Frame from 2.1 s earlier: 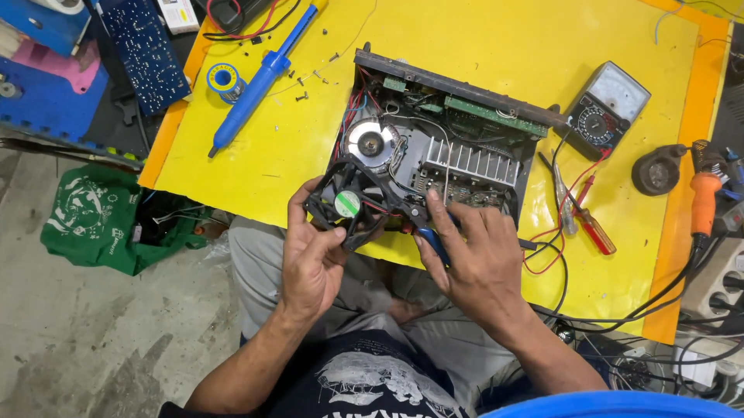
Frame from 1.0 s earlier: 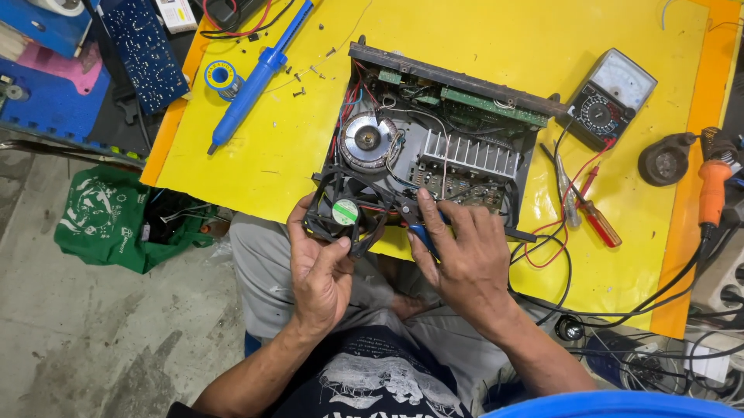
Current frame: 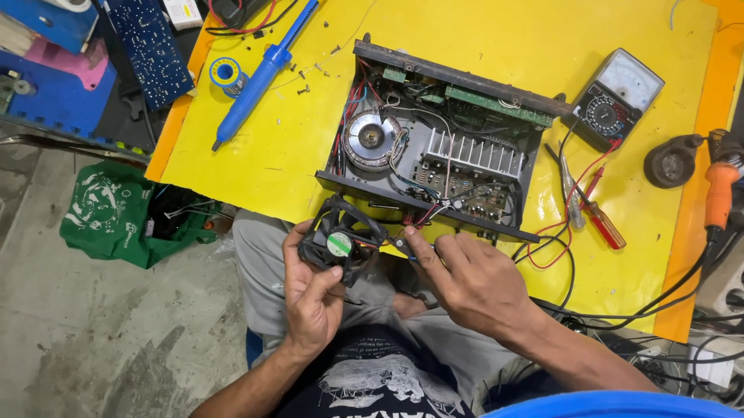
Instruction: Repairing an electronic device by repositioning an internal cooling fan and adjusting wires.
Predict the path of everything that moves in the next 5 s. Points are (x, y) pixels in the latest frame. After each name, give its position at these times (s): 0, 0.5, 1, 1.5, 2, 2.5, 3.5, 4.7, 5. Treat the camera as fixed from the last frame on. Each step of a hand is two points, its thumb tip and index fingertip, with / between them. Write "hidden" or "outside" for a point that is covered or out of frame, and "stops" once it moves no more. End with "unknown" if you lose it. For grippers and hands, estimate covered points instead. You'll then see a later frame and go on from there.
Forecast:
small black cooling fan: (341, 240) (359, 246) (405, 231) (380, 139) (392, 126) (414, 123) (436, 123) (425, 137) (427, 136)
blue-handled cutting pliers: (409, 252) (451, 239) (497, 253) (468, 296) (499, 136) (497, 134) (504, 162) (585, 217) (576, 217)
left hand: (340, 269)/(310, 222) (355, 270)/(328, 223) (386, 249)/(366, 193) (370, 157)/(356, 98) (392, 117)/(384, 82) (425, 118)/(419, 80) (439, 135)/(435, 99) (401, 158)/(438, 101) (405, 158)/(444, 103)
right hand: (423, 261)/(409, 230) (430, 250)/(417, 216) (467, 235)/(464, 238) (463, 298)/(447, 267) (482, 149)/(485, 130) (475, 140)/(473, 128) (482, 165)/(478, 152) (565, 209)/(568, 200) (556, 207)/(562, 201)

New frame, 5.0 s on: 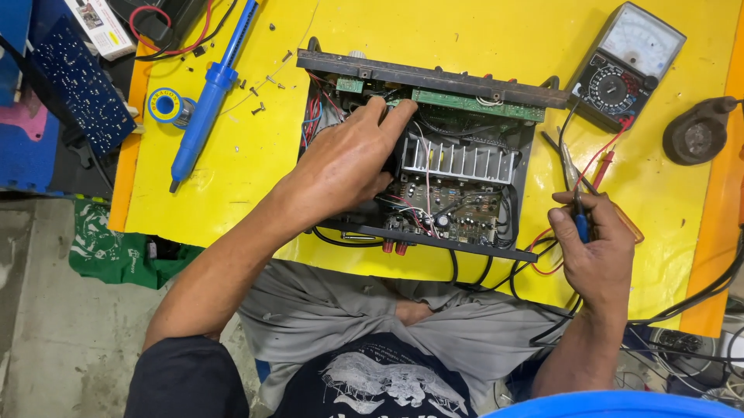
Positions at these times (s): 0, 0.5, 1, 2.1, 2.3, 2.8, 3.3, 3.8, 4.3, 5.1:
small black cooling fan: (395, 151) (388, 144) (376, 130) (409, 147) (409, 149) (392, 146) (391, 139) stops
blue-handled cutting pliers: (580, 219) (558, 198) (552, 179) (559, 195) stops
left hand: (374, 178)/(408, 113) (396, 180)/(402, 97) (379, 157)/(373, 89) (340, 151)/(345, 117) (300, 166)/(307, 134) (230, 201)/(234, 186) (254, 210)/(248, 189) (312, 221)/(264, 181) (367, 266)/(325, 242) (361, 238)/(324, 229)
right hand: (556, 210)/(563, 201) (537, 199)/(560, 176) (538, 183)/(557, 159) (408, 185)/(439, 103) (400, 184)/(424, 103) (374, 179)/(397, 107) (406, 192)/(446, 124) (470, 342)/(492, 322) (445, 311)/(461, 301) (437, 301)/(458, 287)

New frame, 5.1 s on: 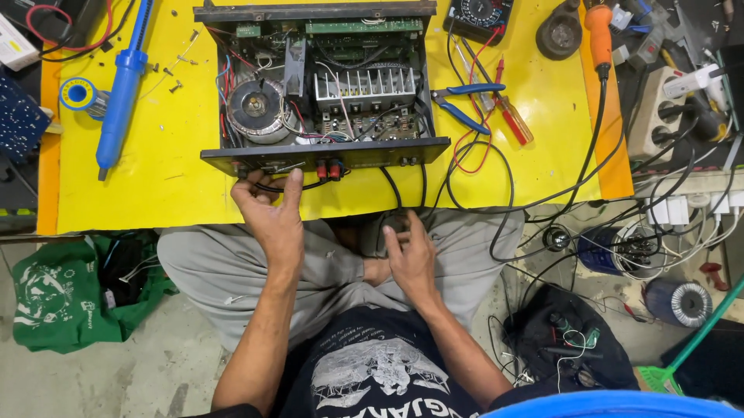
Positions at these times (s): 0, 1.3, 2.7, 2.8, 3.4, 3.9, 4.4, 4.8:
black power cord with plug: (277, 189) (326, 230) (323, 318) (281, 325) (303, 327) (253, 228) (189, 239) (163, 237)
left hand: (297, 173)/(261, 176) (283, 167)/(257, 174) (255, 366)/(254, 375) (148, 380)/(125, 397) (291, 326)/(305, 312) (173, 199)/(177, 168) (256, 153)/(208, 157) (261, 155)/(177, 138)
right hand: (389, 228)/(407, 214) (402, 242)/(429, 227) (360, 267)/(360, 264) (371, 255)/(377, 259) (460, 157)/(466, 133) (424, 156)/(436, 148) (398, 196)/(411, 190) (378, 229)/(400, 190)

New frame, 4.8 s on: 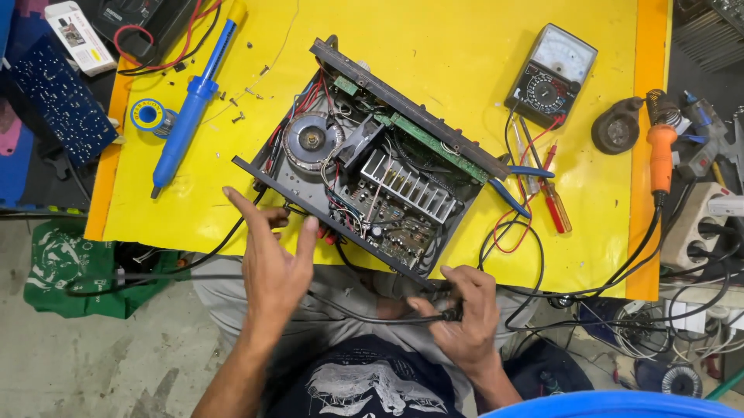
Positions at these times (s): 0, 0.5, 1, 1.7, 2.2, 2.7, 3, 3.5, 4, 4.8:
small black cooling fan: (362, 143) (362, 143) (362, 143) (362, 143) (362, 143) (381, 141) (380, 138) (371, 139) (367, 137) (391, 134)
black power cord with plug: (203, 278) (217, 323) (198, 269) (205, 233) (178, 161) (167, 155) stops
left hand: (313, 222)/(236, 190) (307, 295)/(324, 285) (271, 208)/(242, 176) (270, 156)/(265, 124) (280, 109)/(294, 95) (292, 120)/(285, 104) (324, 120)/(322, 103) (346, 145)/(342, 135) (347, 143)/(340, 134) (374, 146)/(379, 123)
right hand: (408, 307)/(438, 275) (503, 206)/(498, 181) (415, 113)/(424, 126) (433, 170)/(440, 172) (442, 207)/(447, 202) (400, 152)/(400, 116) (397, 153)/(404, 124) (397, 152)/(403, 128) (393, 147)/(396, 124) (407, 156)/(415, 122)

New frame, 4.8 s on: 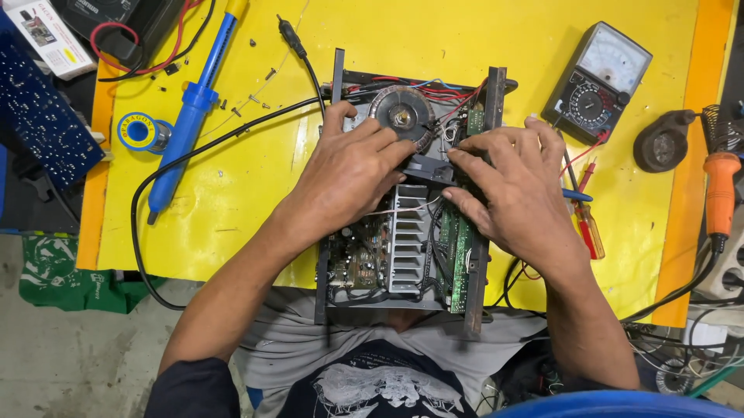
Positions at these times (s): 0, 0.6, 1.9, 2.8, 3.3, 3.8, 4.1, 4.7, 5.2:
small black cooling fan: (427, 171) (423, 153) (388, 172) (385, 172) (388, 168) (404, 160) (411, 174) (425, 184) (418, 188)
left hand: (401, 175)/(409, 149) (397, 158)/(405, 118) (361, 173)/(375, 158) (369, 182)/(364, 175) (362, 176)/(365, 176) (359, 173)/(365, 179) (360, 178)/(373, 122) (396, 183)/(395, 153) (391, 188)/(407, 154)
right hand: (441, 191)/(453, 153) (442, 165)/(452, 136) (411, 162)/(408, 155) (406, 189)/(411, 153) (411, 185)/(414, 151) (452, 174)/(449, 123) (452, 176)/(447, 138) (447, 183)/(452, 151) (444, 192)/(455, 168)

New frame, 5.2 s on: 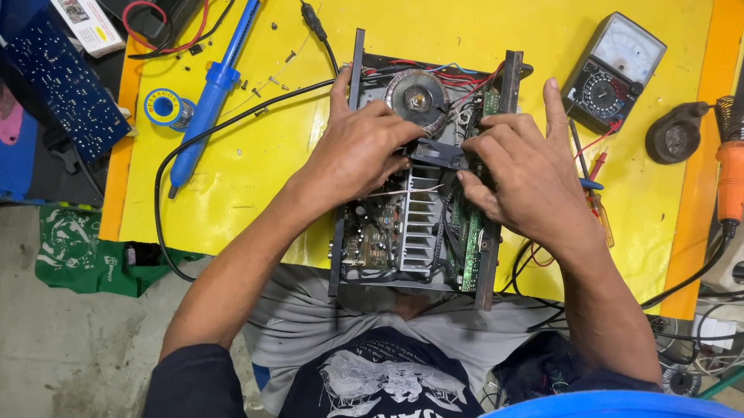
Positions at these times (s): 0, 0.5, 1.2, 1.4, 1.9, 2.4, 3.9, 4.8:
small black cooling fan: (437, 154) (423, 151) (423, 152) (420, 152) (420, 152) (423, 145) (418, 150) (410, 148)
left hand: (406, 168)/(423, 133) (398, 150)/(405, 141) (384, 168)/(377, 172) (387, 173)/(376, 166) (386, 178)/(376, 174) (383, 173)/(375, 173) (383, 157)/(384, 150) (369, 140)/(390, 120)
right hand: (459, 170)/(470, 146) (428, 163)/(446, 142) (432, 171)/(448, 147) (430, 172)/(451, 151) (429, 172)/(451, 151) (430, 159)/(443, 135) (430, 171)/(438, 140) (432, 170)/(435, 130)

